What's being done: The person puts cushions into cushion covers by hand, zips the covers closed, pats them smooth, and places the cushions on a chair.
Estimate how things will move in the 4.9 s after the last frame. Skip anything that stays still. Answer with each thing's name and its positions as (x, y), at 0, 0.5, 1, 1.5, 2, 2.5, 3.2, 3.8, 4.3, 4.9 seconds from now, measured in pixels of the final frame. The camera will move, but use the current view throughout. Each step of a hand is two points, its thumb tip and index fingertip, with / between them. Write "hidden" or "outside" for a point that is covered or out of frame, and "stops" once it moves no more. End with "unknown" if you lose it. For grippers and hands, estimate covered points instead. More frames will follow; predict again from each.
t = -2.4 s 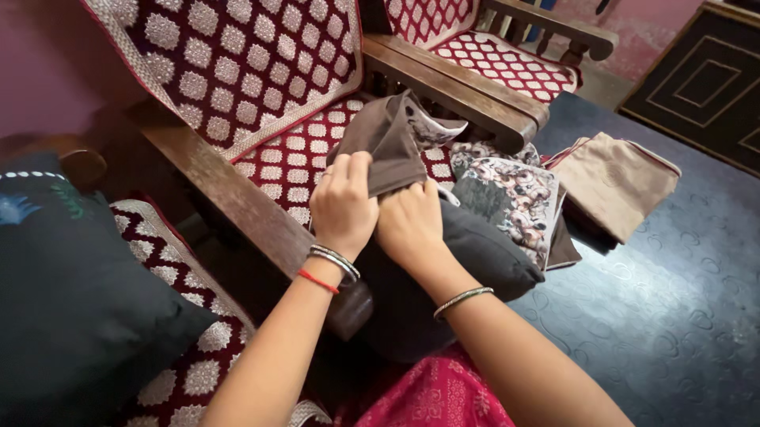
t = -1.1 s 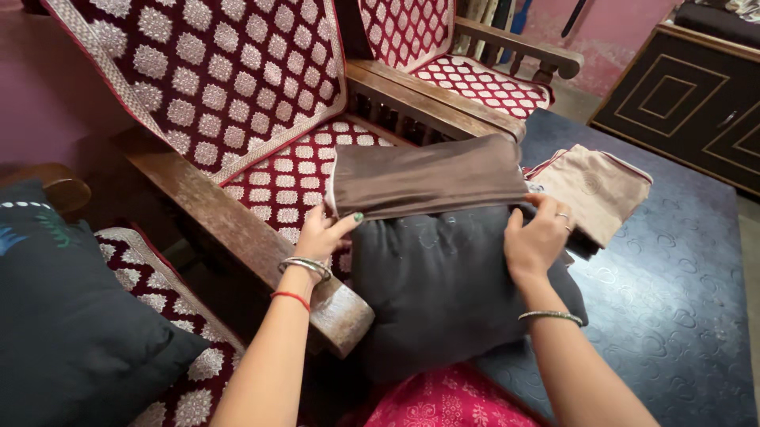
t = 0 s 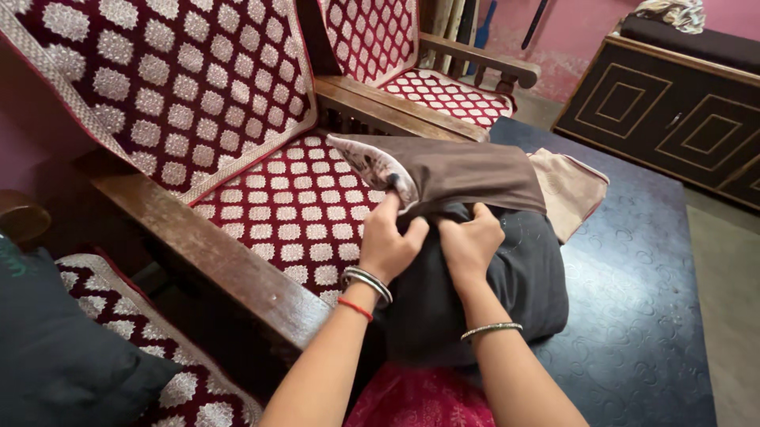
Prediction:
dark grey cushion: (487, 275) (482, 269) (435, 284) (436, 286) (426, 256) (402, 219) (354, 246) (360, 244) (370, 253) (383, 292)
brown zippered cushion cover: (451, 174) (416, 189) (407, 197) (404, 203) (418, 162) (384, 129) (344, 169) (341, 180) (351, 183) (335, 217)
left hand: (420, 216)/(411, 202) (388, 229)/(373, 223) (380, 240)/(347, 215) (387, 264)/(324, 279) (368, 247)/(328, 252) (386, 219)/(372, 200) (401, 264)/(393, 240) (409, 259)/(391, 262) (306, 205)/(305, 196) (334, 278)/(335, 274)
right hand: (441, 213)/(459, 216) (399, 216)/(424, 201) (452, 219)/(466, 213) (481, 246)/(526, 206) (503, 227)/(500, 219) (410, 213)/(438, 195) (393, 215)/(375, 226) (384, 240)/(378, 248) (375, 229)/(384, 231) (381, 245)/(396, 249)

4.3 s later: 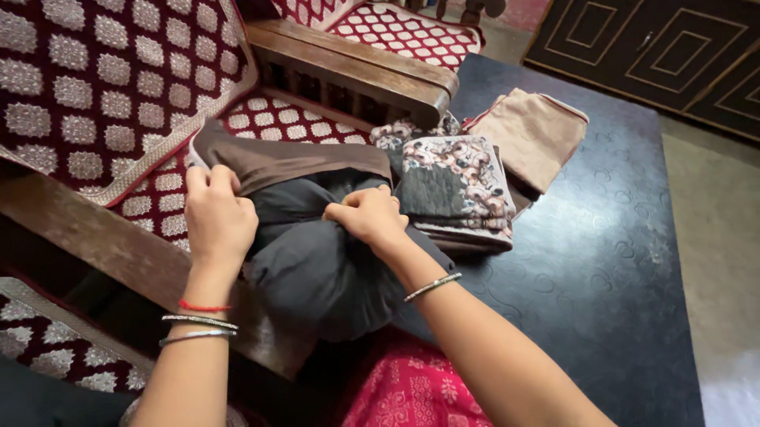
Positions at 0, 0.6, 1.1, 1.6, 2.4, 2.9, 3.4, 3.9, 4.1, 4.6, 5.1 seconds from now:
dark grey cushion: (327, 243) (348, 285) (375, 258) (367, 275) (382, 278) (374, 271) (364, 226) (389, 233) (401, 231) (359, 247) (369, 246)
brown zippered cushion cover: (291, 160) (269, 214) (240, 191) (238, 196) (273, 200) (268, 188) (234, 151) (247, 141) (244, 155) (244, 155) (334, 144)
left hand: (236, 195)/(232, 184) (280, 292)/(279, 287) (304, 143)/(314, 103) (376, 183)/(375, 185) (369, 166)/(368, 163) (347, 178)/(347, 178) (357, 116)/(344, 124) (416, 136)/(384, 151) (428, 159)/(402, 177) (319, 193)/(268, 174) (340, 210)/(303, 177)
right hand: (328, 214)/(341, 213) (338, 232)/(357, 233) (312, 263)/(330, 248) (319, 265)/(322, 236) (297, 279)/(297, 254) (297, 288)/(280, 263) (308, 267)/(291, 257) (325, 280)/(321, 272) (325, 266)/(313, 255) (304, 202)/(289, 167) (375, 205)/(383, 197)

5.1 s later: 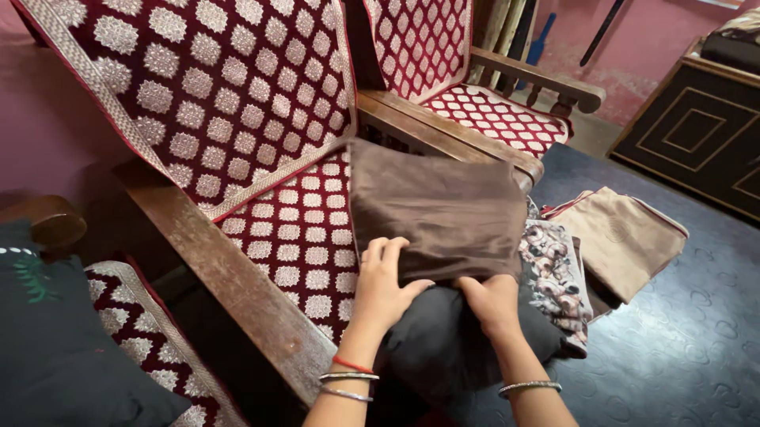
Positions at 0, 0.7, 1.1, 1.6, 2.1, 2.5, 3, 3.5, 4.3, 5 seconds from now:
dark grey cushion: (445, 314) (450, 321) (436, 321) (436, 305) (438, 300) (434, 302) (418, 305) (407, 303) (408, 287) (391, 329)
brown zippered cushion cover: (433, 213) (443, 217) (398, 235) (362, 240) (377, 231) (394, 223) (375, 233) (379, 235) (379, 188) (363, 230)
left hand: (429, 276)/(403, 239) (403, 277)/(406, 267) (404, 278)/(410, 270) (364, 272)/(363, 270) (363, 283)/(348, 276) (365, 279)/(358, 283) (333, 272)/(323, 270) (331, 278)/(333, 270) (360, 235)/(379, 217) (419, 250)/(416, 249)
right hand: (458, 276)/(467, 269) (473, 274)/(476, 266) (438, 275)/(474, 273) (374, 283)/(391, 269) (382, 260)/(390, 256) (441, 237)/(441, 228) (373, 264)/(379, 269) (456, 295)/(470, 282) (431, 334)/(446, 235) (393, 335)/(398, 294)

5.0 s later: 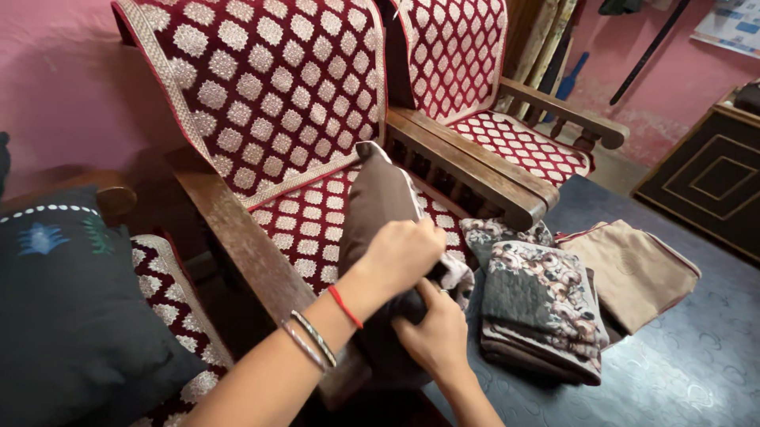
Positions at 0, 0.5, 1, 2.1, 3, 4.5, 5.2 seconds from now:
dark grey cushion: (398, 308) (402, 318) (439, 288) (440, 250) (427, 271) (460, 282) (456, 283)
brown zippered cushion cover: (382, 219) (390, 234) (422, 216) (440, 250) (440, 248) (451, 250) (446, 256)
left hand: (430, 242)/(428, 242) (459, 286)/(456, 282) (432, 257)/(425, 232) (457, 258)/(497, 245) (496, 290)/(502, 290) (414, 280)/(400, 282) (400, 344)/(374, 313)
right hand: (399, 314)/(407, 279) (412, 292)/(428, 269) (461, 260)/(479, 253) (510, 312)/(509, 307) (520, 319)/(514, 310) (412, 267)/(419, 247) (416, 278)/(410, 245)

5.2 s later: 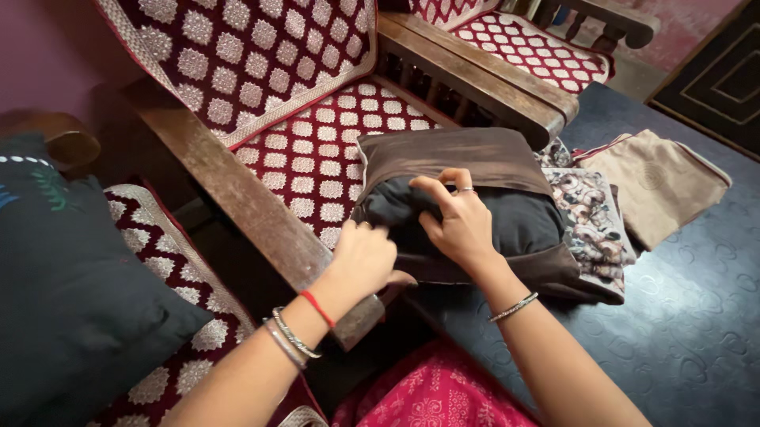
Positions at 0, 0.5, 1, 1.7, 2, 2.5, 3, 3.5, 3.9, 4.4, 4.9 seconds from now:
dark grey cushion: (469, 219) (466, 221) (473, 209) (406, 233) (402, 233) (412, 235) (420, 219) (425, 245) (426, 253) (435, 256) (391, 216)
brown zippered cushion cover: (457, 190) (454, 191) (462, 191) (421, 205) (417, 205) (426, 206) (421, 201) (406, 227) (394, 233) (404, 232) (384, 226)
left hand: (410, 287)/(379, 257) (371, 248)/(363, 224) (361, 195)/(358, 189) (415, 251)/(415, 231) (439, 255)/(447, 237) (356, 182)/(357, 170) (326, 199)/(330, 189) (342, 264)/(333, 236) (344, 270)/(336, 247) (345, 266)/(338, 238) (266, 187)/(268, 179)
right hand: (424, 217)/(416, 181) (386, 233)/(395, 216) (378, 189)/(395, 192) (422, 274)/(428, 237) (423, 276)/(430, 252) (433, 257)/(446, 228) (434, 240)/(469, 204) (395, 234)/(388, 206) (350, 249)/(356, 238) (350, 258)/(358, 252) (408, 256)/(411, 248)

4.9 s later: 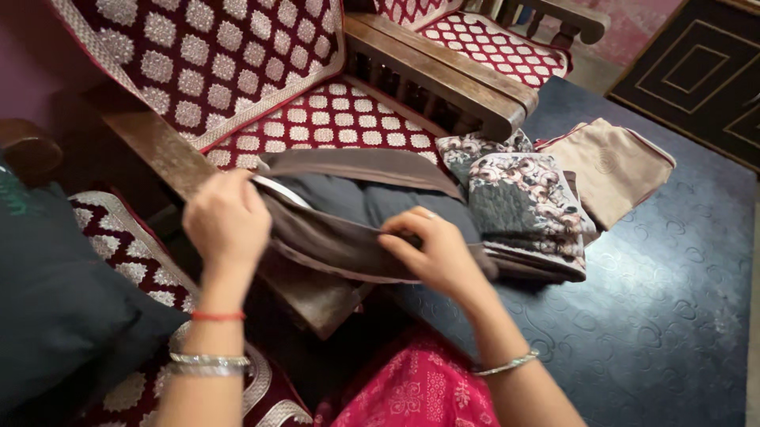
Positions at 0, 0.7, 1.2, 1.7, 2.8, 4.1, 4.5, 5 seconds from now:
dark grey cushion: (368, 204) (325, 186) (336, 200) (343, 200) (341, 205) (362, 216) (373, 214) (368, 213)
brown zippered cushion cover: (362, 213) (329, 201) (331, 205) (342, 197) (334, 195) (350, 217) (362, 219) (362, 212)
left hand: (247, 182)/(248, 175) (425, 215)/(435, 202) (437, 288)/(412, 260) (418, 291)/(428, 282) (367, 281)/(353, 283) (307, 197)/(298, 191) (308, 200)/(291, 194) (295, 178)/(289, 178)
right hand: (386, 240)/(388, 232) (451, 232)/(442, 237) (443, 262)/(449, 258) (422, 229)/(434, 215) (312, 200)/(343, 172) (412, 268)/(441, 268) (458, 237)/(460, 258) (436, 217)/(428, 228)

